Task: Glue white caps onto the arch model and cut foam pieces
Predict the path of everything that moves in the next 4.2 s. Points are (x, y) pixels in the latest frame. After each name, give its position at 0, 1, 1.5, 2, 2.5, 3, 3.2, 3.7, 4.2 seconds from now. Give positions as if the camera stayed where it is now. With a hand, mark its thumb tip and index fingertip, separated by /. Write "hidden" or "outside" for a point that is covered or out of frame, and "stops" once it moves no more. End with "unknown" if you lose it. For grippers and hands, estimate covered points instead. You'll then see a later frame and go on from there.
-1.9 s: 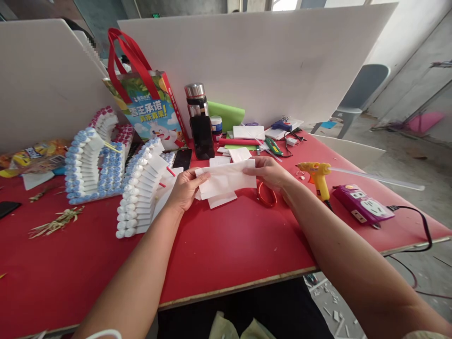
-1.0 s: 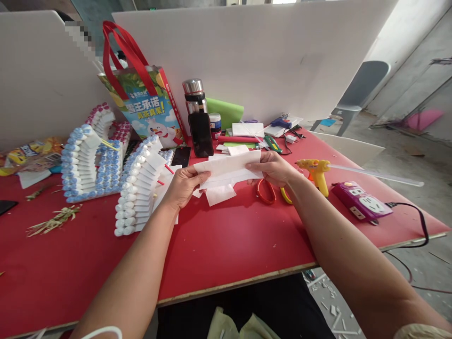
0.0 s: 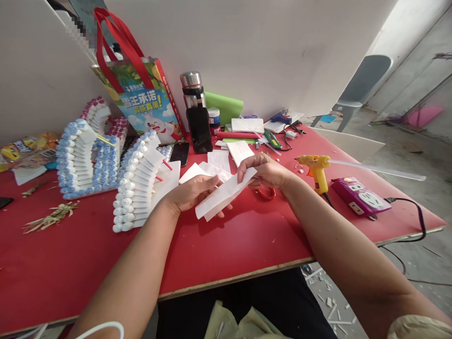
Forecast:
red and yellow scissors: (266, 191) (266, 191) (275, 176) (270, 164) (260, 178) (257, 184) (255, 182) stops
white paper sheet: (225, 195) (222, 171) (214, 167) (209, 163) (212, 162) (221, 168) stops
left hand: (218, 175)/(230, 190) (224, 179)/(222, 181) (218, 173)/(217, 175) (213, 168)/(213, 171) (215, 167)/(216, 169) (224, 173)/(223, 176) stops
right hand: (249, 179)/(242, 180) (264, 170)/(272, 169) (277, 184)/(282, 174) (266, 172)/(266, 163) (256, 189)/(253, 178) (251, 197)/(245, 183) (249, 195)/(244, 183) (245, 194)/(240, 183) (244, 194)/(241, 187)

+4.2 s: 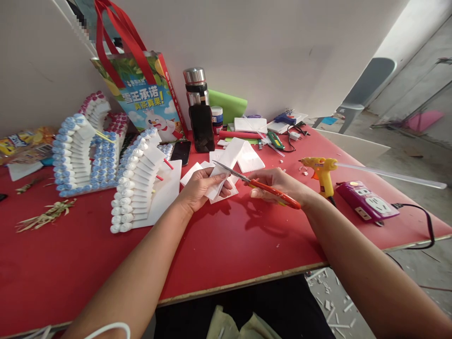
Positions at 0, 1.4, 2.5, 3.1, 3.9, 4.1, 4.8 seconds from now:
red and yellow scissors: (260, 186) (276, 186) (282, 196) stops
white paper sheet: (249, 158) (249, 158) (246, 155) (248, 133) (221, 164) (229, 161) (229, 157)
left hand: (228, 175)/(228, 177) (212, 162)/(199, 142) (217, 169)/(216, 157) (206, 154)/(219, 157) (222, 172)/(198, 143) (221, 168)/(193, 139) (213, 166)/(210, 157)
right hand: (249, 196)/(245, 188) (267, 178)/(278, 181) (254, 161)/(254, 165) (262, 136)/(258, 137) (229, 171)/(238, 141) (241, 161)/(246, 136) (243, 160)/(239, 156)

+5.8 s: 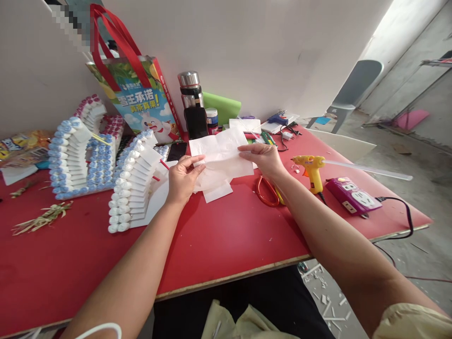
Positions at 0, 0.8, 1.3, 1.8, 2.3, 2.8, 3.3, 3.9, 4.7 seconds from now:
white paper sheet: (221, 157) (223, 164) (224, 168) (227, 174) (228, 173) (226, 172) (223, 169) (231, 171) (227, 190)
left hand: (206, 167)/(205, 156) (205, 165)/(206, 158) (207, 166)/(209, 162) (203, 163)/(193, 174) (205, 168)/(208, 167) (215, 174)/(206, 166) (213, 165)/(211, 160) (215, 174)/(219, 167) (226, 178)/(232, 198)
right hand: (241, 155)/(240, 149) (242, 156)/(240, 151) (242, 156)/(242, 156) (241, 154)/(241, 153) (239, 164)/(239, 160) (237, 167)/(233, 149) (238, 166)/(235, 164) (249, 163)/(246, 160) (249, 176)/(241, 179)

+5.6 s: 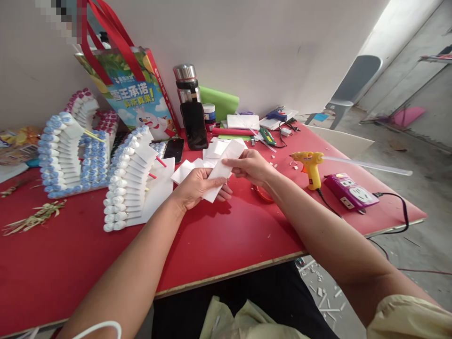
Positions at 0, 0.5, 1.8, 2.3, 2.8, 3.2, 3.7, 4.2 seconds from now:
red and yellow scissors: (263, 192) (263, 192) (264, 180) (278, 165) (245, 165) (240, 169) stops
white paper sheet: (225, 169) (227, 164) (220, 167) (210, 154) (198, 148) (209, 154) (210, 154) (211, 158)
left hand: (229, 180)/(228, 180) (228, 189)/(231, 179) (227, 178)/(229, 177) (215, 163)/(221, 166) (206, 157)/(212, 162) (214, 161)/(219, 167) stops
right hand: (224, 162)/(231, 163) (233, 151)/(238, 156) (268, 188)/(271, 174) (273, 184)/(273, 167) (241, 179)/(237, 175) (238, 181)/(234, 176) (236, 185)/(236, 176) (236, 183)/(238, 177)

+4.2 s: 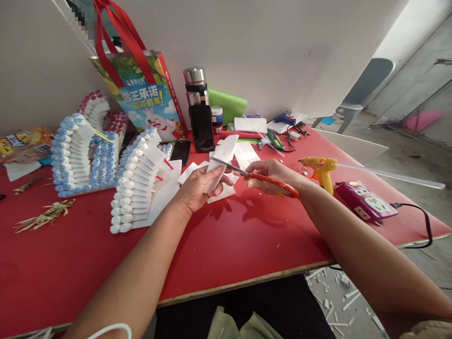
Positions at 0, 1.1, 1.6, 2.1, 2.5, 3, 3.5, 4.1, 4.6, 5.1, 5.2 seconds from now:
red and yellow scissors: (258, 177) (278, 184) (293, 195) stops
white paper sheet: (222, 162) (205, 156) (207, 153) stops
white paper sheet: (246, 154) (246, 154) (247, 154) (261, 145) (269, 125) (222, 161) (231, 156) (224, 171) (242, 175) (244, 172) (245, 172)
left hand: (225, 166)/(229, 172) (211, 164)/(195, 137) (234, 185)/(235, 162) (238, 190)/(240, 178) (232, 172)/(232, 160) (212, 159)/(218, 158) (213, 158)/(217, 158) (209, 170)/(212, 157) (223, 176)/(223, 166) (220, 171)/(220, 163) (220, 171)/(220, 163)
right hand: (247, 189)/(247, 181) (273, 178)/(279, 179) (253, 168)/(250, 168) (269, 143)/(265, 147) (285, 127)/(286, 130) (246, 173)/(247, 172) (250, 161)/(255, 158) (253, 165)/(248, 154) (247, 172)/(246, 168) (253, 170)/(249, 164) (254, 168)/(250, 163)

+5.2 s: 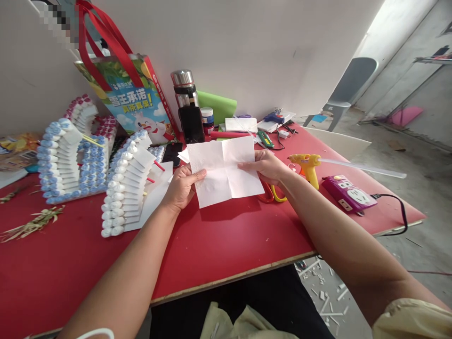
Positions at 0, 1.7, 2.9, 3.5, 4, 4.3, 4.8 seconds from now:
white paper sheet: (225, 171) (226, 178) (225, 172) (224, 169) (225, 167) (231, 171) (231, 180)
left hand: (208, 172)/(209, 163) (212, 174)/(210, 173) (202, 172)/(210, 171) (216, 172)/(206, 155) (215, 172)/(213, 165) (211, 176)/(213, 172) (217, 179)/(211, 186)
right hand: (241, 167)/(238, 163) (245, 166)/(243, 168) (243, 170)/(240, 165) (244, 170)/(239, 163) (245, 163)/(241, 159) (253, 165)/(250, 162) (262, 172)/(252, 175)

